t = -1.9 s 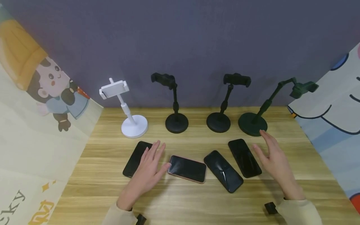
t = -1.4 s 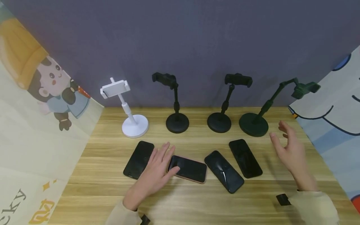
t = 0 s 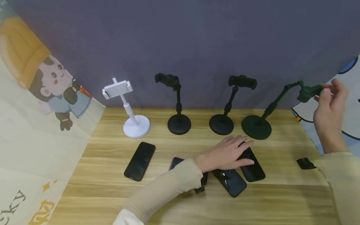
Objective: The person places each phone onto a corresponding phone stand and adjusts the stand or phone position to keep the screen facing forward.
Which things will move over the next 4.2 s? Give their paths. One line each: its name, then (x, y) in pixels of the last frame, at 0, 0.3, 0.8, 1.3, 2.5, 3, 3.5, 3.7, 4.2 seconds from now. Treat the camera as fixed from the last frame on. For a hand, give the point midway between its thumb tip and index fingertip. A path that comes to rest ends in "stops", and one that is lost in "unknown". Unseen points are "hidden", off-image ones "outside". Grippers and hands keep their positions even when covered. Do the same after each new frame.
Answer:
dark green phone stand: (271, 108) (271, 108) (270, 108) (272, 108) (272, 113) (273, 115) (272, 117) stops
left hand: (256, 153) (262, 148) (263, 142) (261, 141) (259, 144) (257, 146) (257, 148) (257, 149) (252, 151)
right hand: (335, 82) (333, 80) (324, 83) (322, 86) (323, 94) (324, 98) (324, 101) (323, 102) (322, 104)

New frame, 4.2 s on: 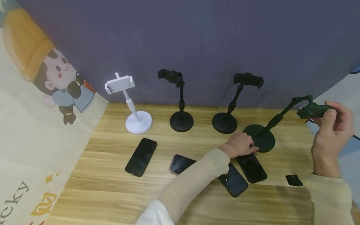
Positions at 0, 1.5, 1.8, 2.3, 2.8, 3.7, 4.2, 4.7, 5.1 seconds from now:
black smartphone: (251, 167) (251, 167) (251, 167) (251, 167) (251, 167) (251, 167) (251, 167) (244, 162) (243, 161)
left hand: (256, 152) (258, 154) (259, 157) (257, 168) (249, 175) (245, 176) stops
right hand: (332, 104) (334, 105) (326, 110) (296, 120) (278, 128) (253, 138) (243, 146) (238, 151) (239, 152)

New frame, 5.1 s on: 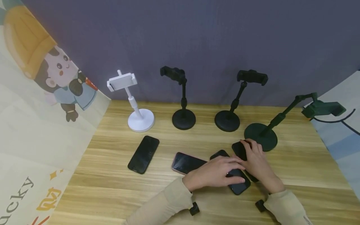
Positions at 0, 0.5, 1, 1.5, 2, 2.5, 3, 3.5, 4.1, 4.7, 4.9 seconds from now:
black smartphone: (246, 159) (244, 160) (245, 158) (246, 156) (248, 148) (248, 145) (248, 143) (250, 142) stops
left hand: (247, 177) (244, 171) (241, 166) (241, 164) (244, 159) (247, 155) stops
right hand: (242, 150) (240, 148) (243, 146) (246, 140) (251, 136) (255, 133) (257, 132) (259, 132) (256, 131) (257, 133) (258, 133)

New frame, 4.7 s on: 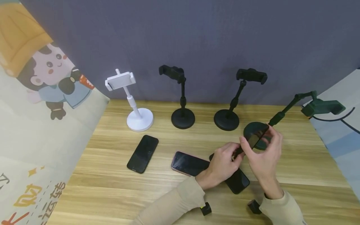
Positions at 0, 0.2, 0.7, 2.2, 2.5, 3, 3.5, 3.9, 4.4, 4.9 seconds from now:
dark green phone stand: (277, 117) (277, 117) (277, 117) (277, 117) (277, 117) (277, 117) (277, 117) (277, 117) (321, 106) (323, 107)
black smartphone: (252, 141) (252, 140) (256, 141) (279, 144) (279, 145) stops
left hand: (246, 153) (247, 153) (248, 153) (266, 142) (278, 136) (301, 118) (314, 114) (318, 114) (322, 113) (324, 110)
right hand: (257, 131) (258, 132) (262, 130) (289, 133) stops

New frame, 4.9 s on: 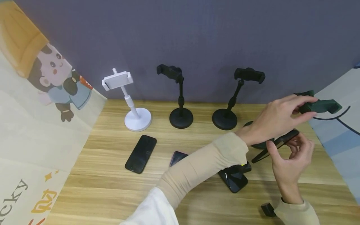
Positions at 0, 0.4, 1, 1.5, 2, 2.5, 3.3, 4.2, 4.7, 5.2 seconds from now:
dark green phone stand: (319, 106) (319, 106) (319, 106) (319, 106) (318, 106) (315, 106) (312, 106) (307, 107) stops
black smartphone: (276, 146) (278, 145) (286, 144) (305, 137) (322, 130) (327, 123) (327, 114) (330, 110) stops
right hand: (285, 134) (288, 134) (297, 134) (317, 131) (334, 122) (348, 108) (345, 97) (342, 93) (340, 94) (339, 93)

